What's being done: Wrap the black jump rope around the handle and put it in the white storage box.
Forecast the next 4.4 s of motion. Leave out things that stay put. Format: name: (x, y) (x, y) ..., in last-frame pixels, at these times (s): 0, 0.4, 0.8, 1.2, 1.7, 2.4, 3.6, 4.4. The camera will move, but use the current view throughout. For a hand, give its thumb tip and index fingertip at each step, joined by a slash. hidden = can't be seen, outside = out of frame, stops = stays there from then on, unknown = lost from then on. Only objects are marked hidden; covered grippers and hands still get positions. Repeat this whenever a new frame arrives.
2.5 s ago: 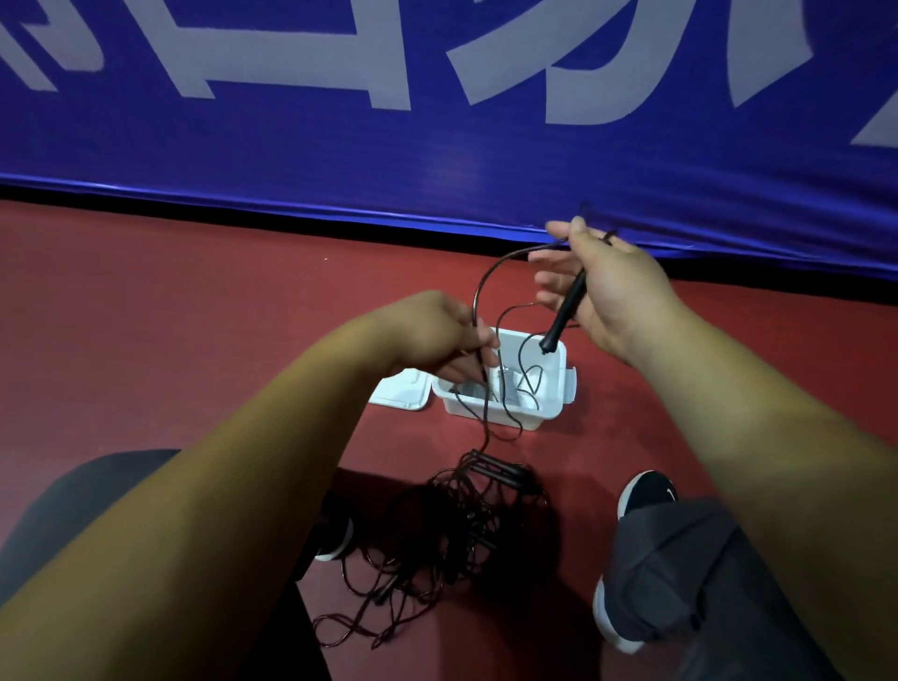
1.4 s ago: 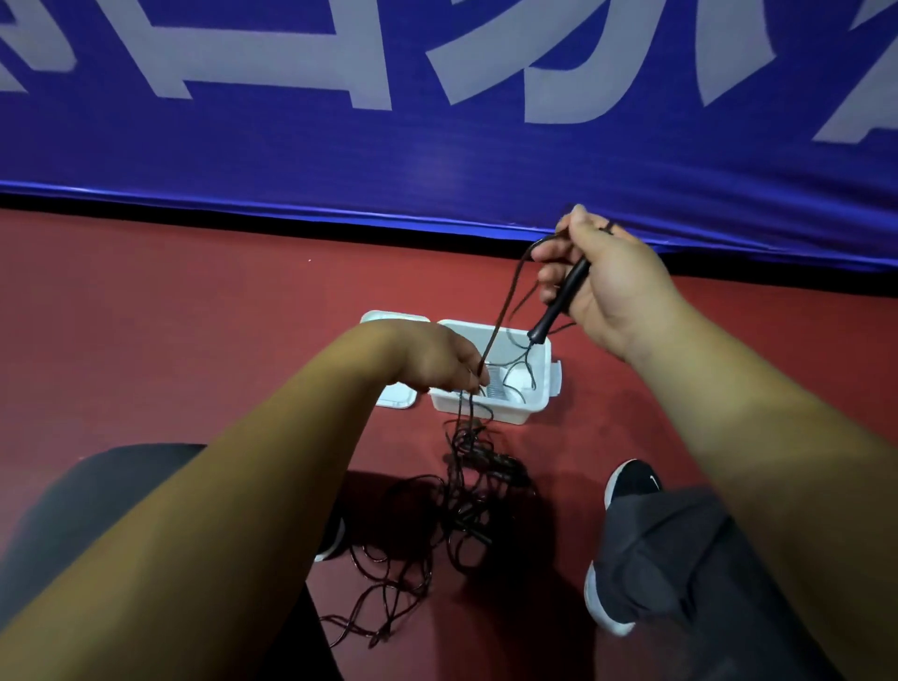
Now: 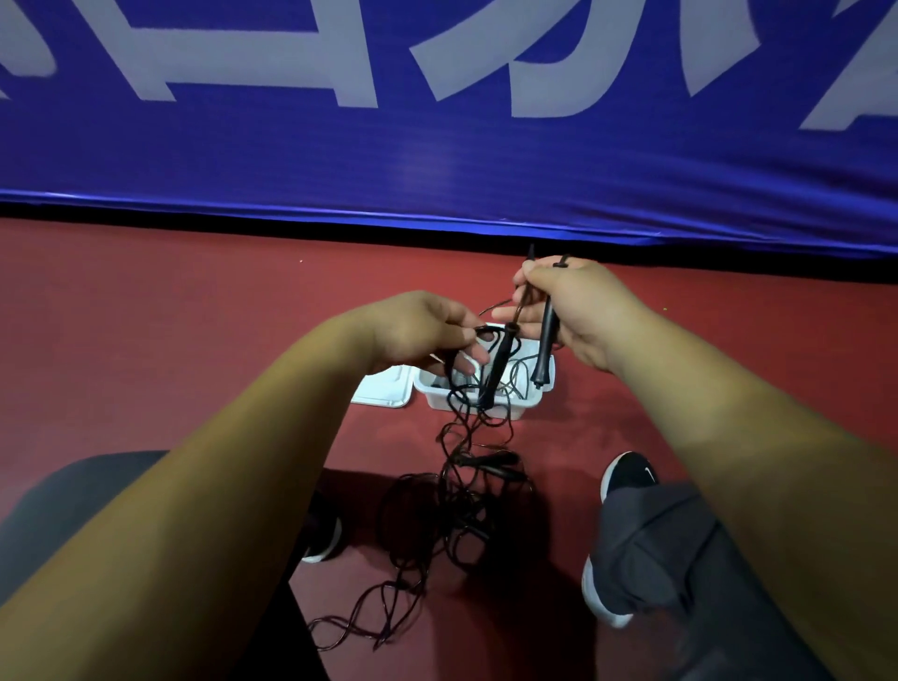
black jump rope: (522, 344) (521, 345) (510, 338) (535, 352) (542, 322) (495, 258) (495, 251) (495, 250)
left hand: (462, 335)/(477, 343) (479, 403)/(495, 392) (495, 339)/(494, 350) (460, 324)/(481, 265) (478, 276)/(474, 284) (465, 252)/(451, 238) (443, 205)/(464, 211) (453, 211)/(461, 215)
right hand: (526, 269)/(515, 282) (520, 265)/(509, 280) (502, 276)/(488, 299) (470, 297)/(478, 320) (507, 336)/(517, 323) (488, 308)/(494, 300) (486, 270)/(496, 283) (477, 284)/(477, 259)

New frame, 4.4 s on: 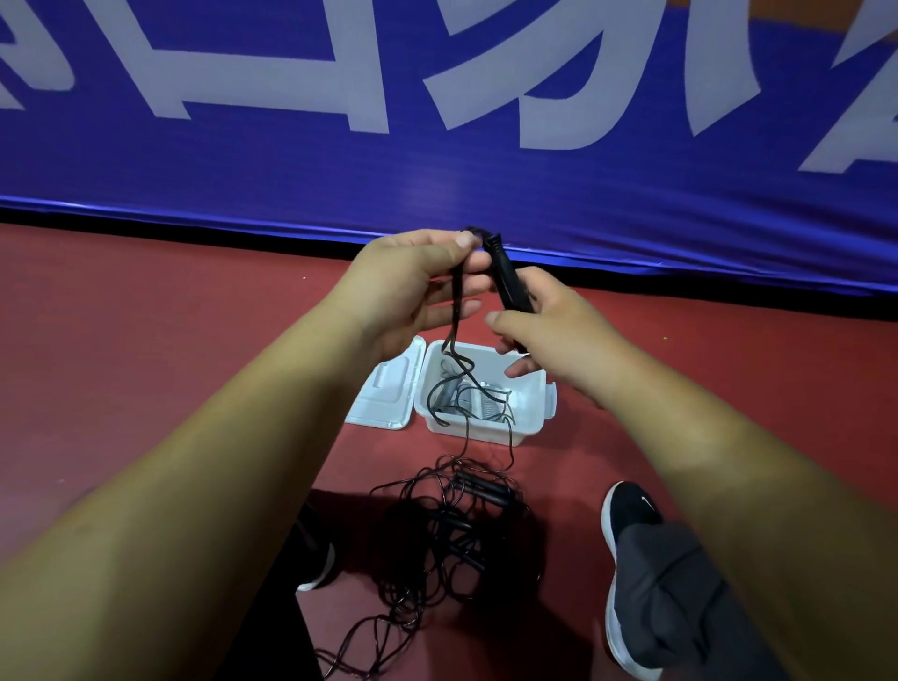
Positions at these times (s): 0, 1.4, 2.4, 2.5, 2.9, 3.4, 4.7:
black jump rope: (508, 284) (499, 292) (614, 249) (619, 250) (599, 250) (489, 399) (539, 274)
left hand: (469, 245)/(475, 248) (477, 259)/(475, 270) (498, 409)/(513, 407) (494, 411)/(505, 407) (453, 273)/(458, 271) (481, 306)/(484, 293) (482, 298)/(476, 316)
right hand: (488, 316)/(488, 291) (472, 325)/(477, 321) (578, 240)/(559, 239) (586, 240)/(569, 241) (567, 261)/(559, 255) (501, 455)/(494, 453) (519, 309)/(524, 301)

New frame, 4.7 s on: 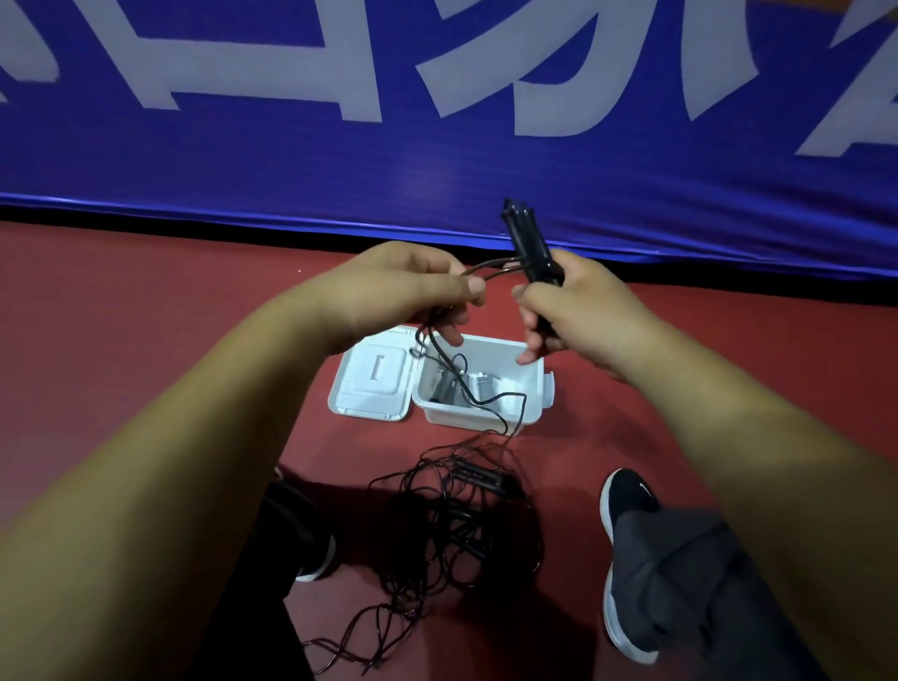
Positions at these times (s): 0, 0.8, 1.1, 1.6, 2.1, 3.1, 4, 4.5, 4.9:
black jump rope: (535, 261) (500, 318) (496, 314) (497, 315) (501, 314) (528, 297) (512, 289) (510, 295) (534, 282)
left hand: (477, 286)/(472, 304) (485, 296)/(501, 297) (480, 292)/(494, 296) (479, 292)/(485, 296) (474, 287)/(478, 298) (457, 385)/(484, 382) (463, 390)/(465, 405) (460, 384)/(460, 397) (462, 409)/(471, 413)
right hand: (515, 296)/(520, 289) (511, 348)/(497, 328) (495, 346)/(500, 324) (483, 355)/(501, 327) (494, 358)/(488, 334) (533, 325)/(518, 327) (506, 315)/(514, 313) (502, 319)/(493, 318) (529, 282)/(504, 293)

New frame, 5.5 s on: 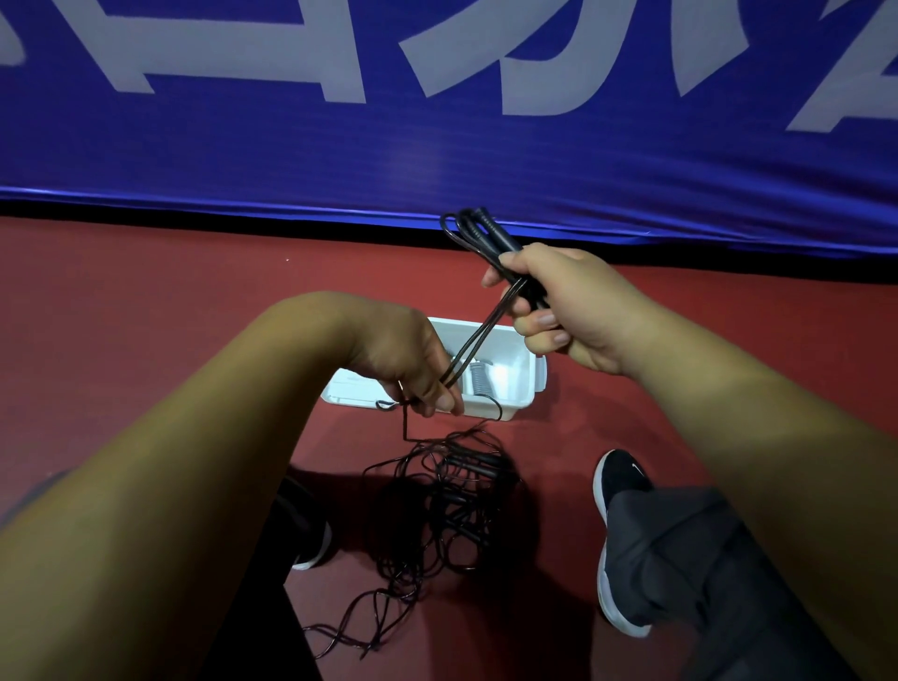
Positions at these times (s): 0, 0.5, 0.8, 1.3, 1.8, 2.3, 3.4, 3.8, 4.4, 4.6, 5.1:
black jump rope: (511, 267) (520, 263) (525, 261) (487, 309) (484, 378) (497, 326) (549, 235) (545, 202) (525, 236) (498, 261) (459, 369)
left hand: (442, 405)/(458, 405) (460, 400)/(470, 393) (465, 398)/(473, 393) (460, 335)/(459, 337) (492, 316)/(501, 310) (462, 328)/(503, 320) (482, 286)/(497, 290) (478, 274)/(447, 298) (431, 313)/(450, 312) (434, 285)/(444, 289) (478, 280)/(485, 267)
right hand: (504, 264)/(491, 283) (516, 256)/(499, 278) (519, 258)/(509, 278) (504, 350)/(524, 343) (506, 420)/(502, 409) (517, 359)/(510, 344) (543, 209)/(534, 232) (535, 217)/(559, 225) (522, 257)/(549, 263) (504, 294)/(531, 295) (477, 407)/(479, 403)

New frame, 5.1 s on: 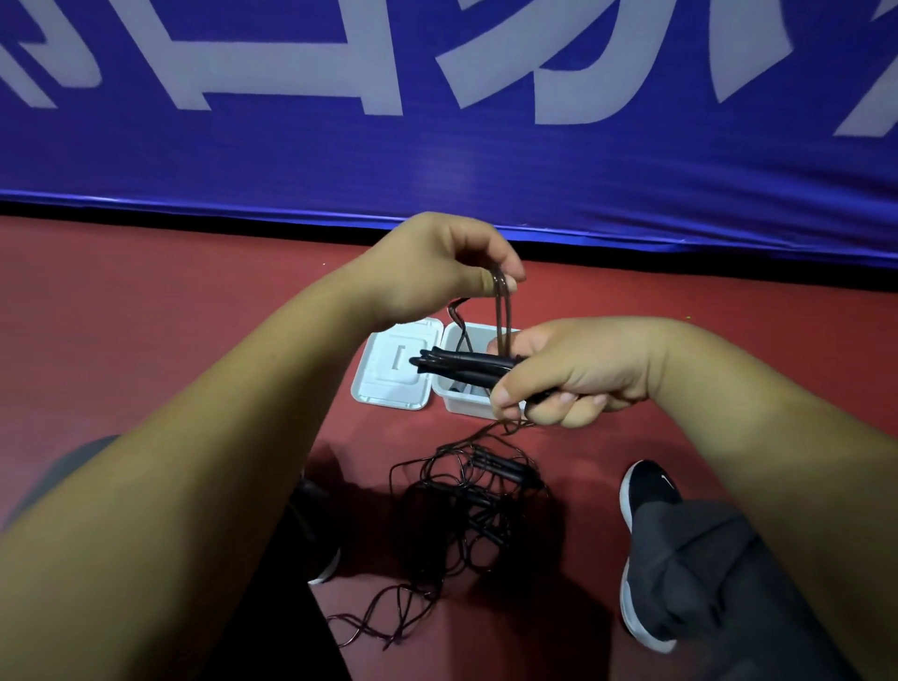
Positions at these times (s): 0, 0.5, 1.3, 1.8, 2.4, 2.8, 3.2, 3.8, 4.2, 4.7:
black jump rope: (485, 369) (527, 312) (553, 265) (541, 271) (497, 306) (483, 384) (501, 364) (536, 295) (544, 255) (556, 242)
left hand: (506, 285)/(513, 273) (496, 301)/(536, 298) (516, 306)/(510, 309) (487, 354)/(488, 358) (480, 332)/(467, 336) (491, 313)/(501, 302) (507, 313)/(519, 296) (476, 361)/(478, 358) (491, 297)/(490, 319) (496, 254)/(514, 276)
right hand: (502, 407)/(504, 403) (528, 347)/(522, 339) (558, 224)/(527, 266) (531, 250)/(542, 270) (506, 334)/(520, 338) (501, 408)/(499, 419) (512, 390)/(518, 392) (535, 318)/(537, 315) (533, 270)/(544, 270) (546, 256)/(558, 261)

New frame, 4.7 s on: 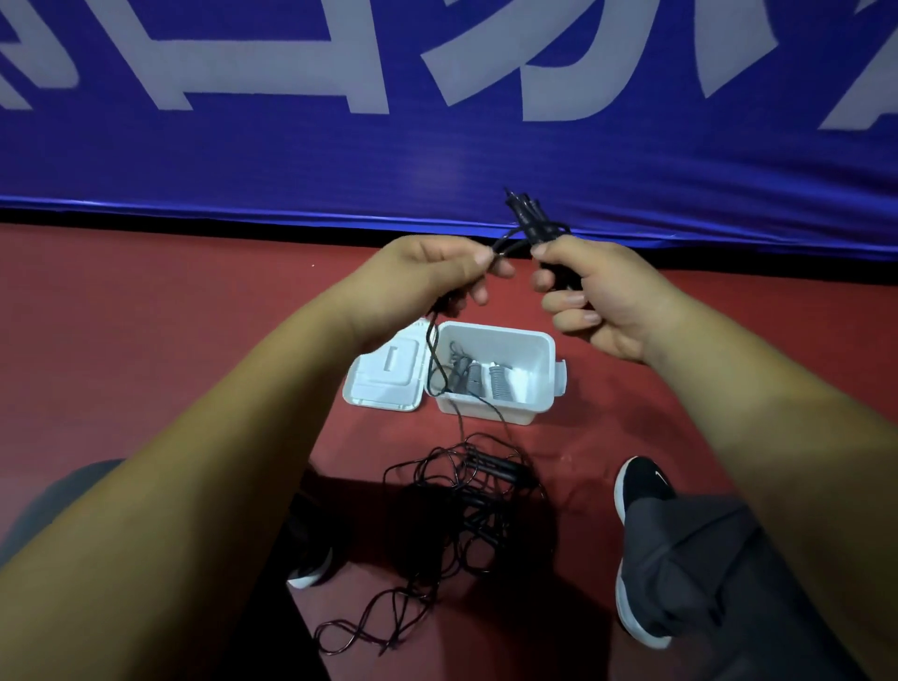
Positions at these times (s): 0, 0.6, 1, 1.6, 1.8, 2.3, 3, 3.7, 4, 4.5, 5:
black jump rope: (544, 240) (527, 273) (538, 257) (534, 264) (531, 268) (510, 290) (522, 340) (627, 281) (624, 309) (596, 370) (568, 330)
left hand: (484, 254)/(502, 276) (483, 324)/(464, 351) (471, 266)/(504, 268) (470, 355)/(502, 335) (446, 350)/(457, 337) (456, 295)/(465, 310) (506, 301)/(503, 287) (591, 288)/(592, 281) (596, 314)/(591, 307) (560, 363)/(566, 361) (532, 316)/(548, 320)
right hand: (535, 255)/(547, 259) (522, 256)/(529, 269) (539, 238)/(533, 264) (529, 239)/(525, 270) (525, 246)/(533, 268) (509, 275)/(503, 301) (519, 346)/(536, 351) (624, 291)/(643, 300) (628, 323)/(646, 341) (609, 377)/(633, 391) (574, 338)/(595, 359)

